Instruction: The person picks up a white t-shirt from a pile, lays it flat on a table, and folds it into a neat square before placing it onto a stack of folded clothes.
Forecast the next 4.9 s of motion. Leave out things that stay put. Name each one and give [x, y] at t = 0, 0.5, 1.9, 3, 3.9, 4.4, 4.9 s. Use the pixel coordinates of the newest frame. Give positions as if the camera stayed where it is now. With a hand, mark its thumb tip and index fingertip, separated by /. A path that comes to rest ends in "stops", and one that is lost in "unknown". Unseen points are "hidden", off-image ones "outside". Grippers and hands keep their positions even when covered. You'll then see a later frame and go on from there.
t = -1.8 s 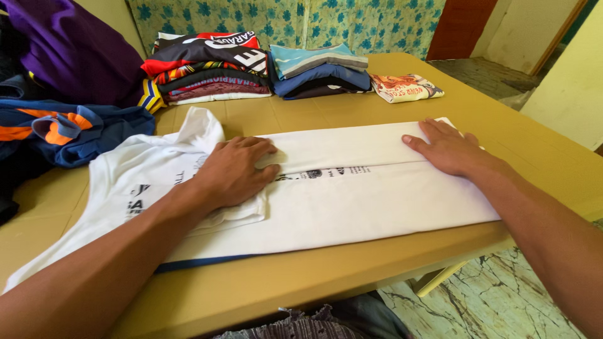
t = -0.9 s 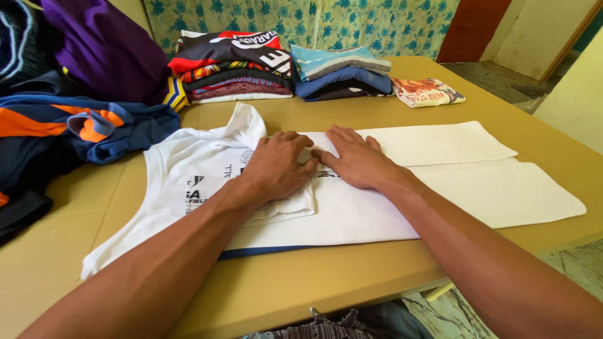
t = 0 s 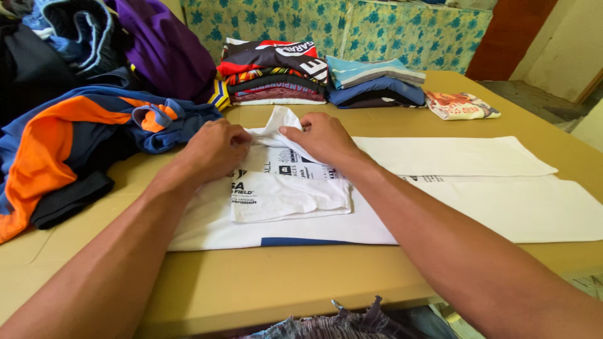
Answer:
left hand: [244, 149]/[247, 138] [218, 133]/[224, 133] [223, 146]/[222, 139] [242, 132]/[239, 134] [234, 106]/[233, 96] [240, 133]/[248, 113] [241, 152]/[244, 133]
right hand: [287, 132]/[302, 132] [300, 143]/[293, 122] [310, 147]/[318, 149] [284, 169]/[287, 162] [317, 122]/[313, 121] [322, 135]/[319, 125] [325, 145]/[322, 128]

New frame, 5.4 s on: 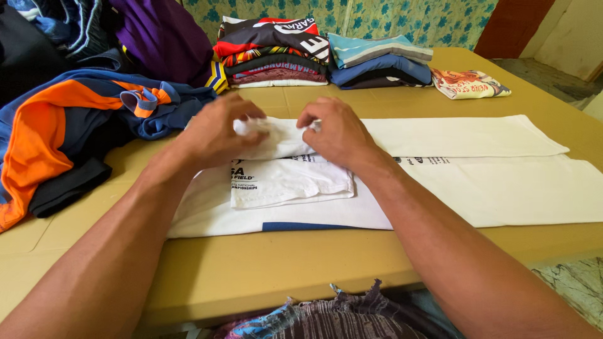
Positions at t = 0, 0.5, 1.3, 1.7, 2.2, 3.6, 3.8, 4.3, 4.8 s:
white t-shirt with red and blue print: [353, 175] [354, 174] [357, 174] [357, 174] [359, 175] [373, 177] [365, 175] [356, 173] [351, 175]
left hand: [263, 140]/[259, 120] [284, 155]/[271, 119] [289, 170]/[270, 134] [290, 180]/[271, 141] [281, 182]/[266, 141] [327, 183]/[313, 142] [366, 173]/[350, 135] [422, 180]/[409, 148] [421, 176]/[406, 145]
right hand: [309, 133]/[305, 128] [291, 140]/[289, 122] [285, 150]/[288, 127] [291, 167]/[295, 143] [285, 223]/[285, 156] [426, 168]/[427, 141] [435, 161]/[438, 137] [480, 158]/[486, 139] [489, 156]/[499, 139]

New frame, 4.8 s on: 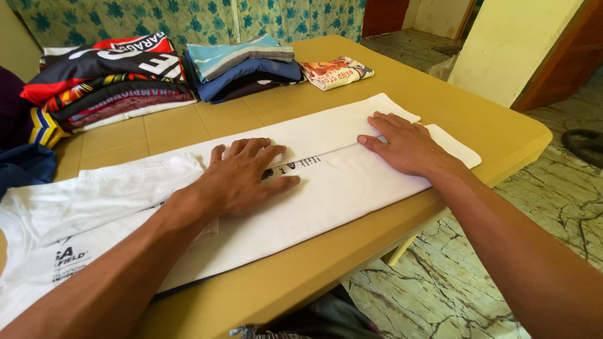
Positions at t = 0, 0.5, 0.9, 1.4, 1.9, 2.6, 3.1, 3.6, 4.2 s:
white t-shirt with red and blue print: [234, 196] [231, 198] [231, 198] [235, 193] [228, 195] [187, 219] [172, 221] [178, 216] [183, 214]
left hand: [294, 182]/[280, 149] [310, 174]/[297, 143] [310, 174]/[297, 143] [310, 175]/[297, 144] [295, 154]/[286, 137] [212, 136]/[223, 138] [200, 152]/[208, 152] [212, 169]/[207, 146] [247, 201]/[232, 159]
right hand: [363, 140]/[373, 119] [368, 136]/[379, 118] [395, 124]/[417, 121] [400, 118]/[416, 117] [363, 90]/[370, 89] [252, 125]/[259, 121] [207, 174]/[220, 155] [250, 162]/[257, 142] [271, 170]/[289, 137]

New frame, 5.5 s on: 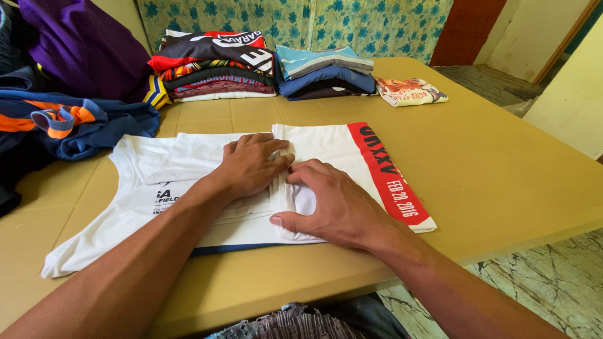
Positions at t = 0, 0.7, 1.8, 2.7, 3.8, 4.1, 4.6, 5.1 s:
left hand: [289, 160]/[285, 146] [288, 163]/[278, 137] [300, 199]/[306, 162] [347, 214]/[328, 168] [395, 226]/[392, 208] [387, 208]/[385, 197] [404, 234]/[397, 219] [370, 168]/[366, 170]
right hand: [278, 221]/[294, 185] [299, 183]/[304, 166] [335, 173]/[349, 148] [342, 145]/[356, 124] [376, 171]/[376, 153] [381, 164]/[376, 154] [381, 169]/[378, 155] [408, 158]/[383, 152]

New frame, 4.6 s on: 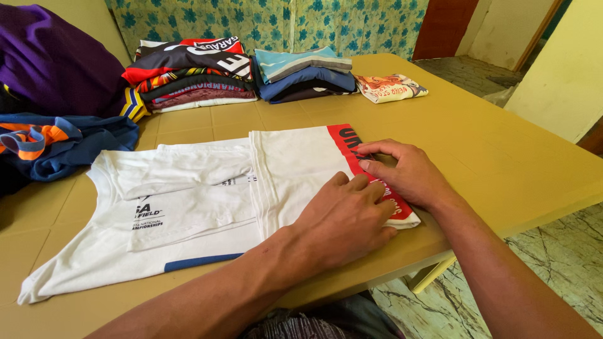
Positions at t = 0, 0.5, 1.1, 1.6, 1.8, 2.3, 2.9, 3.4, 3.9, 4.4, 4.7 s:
white t-shirt with red and blue print: [236, 200] [228, 199] [229, 201] [242, 197] [242, 195] [247, 195] [240, 193] [242, 194] [218, 188] [229, 183] [230, 183]
left hand: [387, 230]/[380, 216] [350, 167]/[347, 169] [272, 156]/[290, 160] [241, 150]/[269, 151] [239, 157]/[255, 140] [215, 162]/[231, 147] [166, 171]/[180, 157] [156, 171]/[166, 159] [108, 179]/[115, 173] [141, 157]/[147, 151] [152, 161]/[151, 141]
right hand: [362, 166]/[360, 153] [388, 154]/[364, 150] [361, 171]/[359, 155] [377, 156]/[371, 150] [380, 143]/[364, 126] [363, 141]/[359, 140] [325, 134]/[312, 123] [319, 120]/[307, 116] [252, 125]/[248, 123] [273, 131]/[270, 124] [281, 130]/[273, 122]

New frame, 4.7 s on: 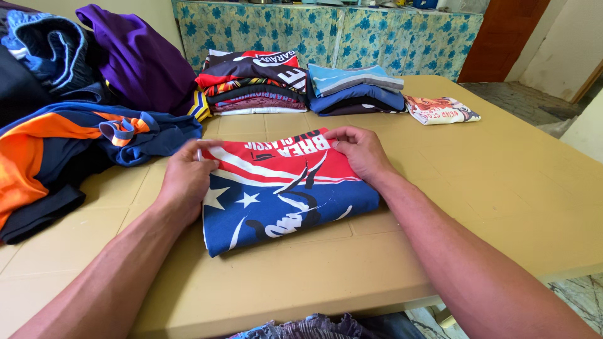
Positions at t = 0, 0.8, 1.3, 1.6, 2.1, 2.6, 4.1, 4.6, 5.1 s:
left hand: [217, 160]/[217, 141] [220, 165]/[205, 133] [253, 179]/[237, 154] [264, 177]/[250, 159] [288, 203]/[268, 167] [292, 206]/[262, 163] [255, 173]/[228, 143] [299, 215]/[285, 173] [236, 185]/[191, 178]
right hand: [334, 142]/[327, 134] [330, 152]/[324, 134] [273, 182]/[280, 151] [274, 189]/[280, 157] [295, 182]/[301, 151] [271, 160]/[286, 136] [284, 186]/[293, 157] [304, 179]/[313, 158] [331, 179]/[355, 169]

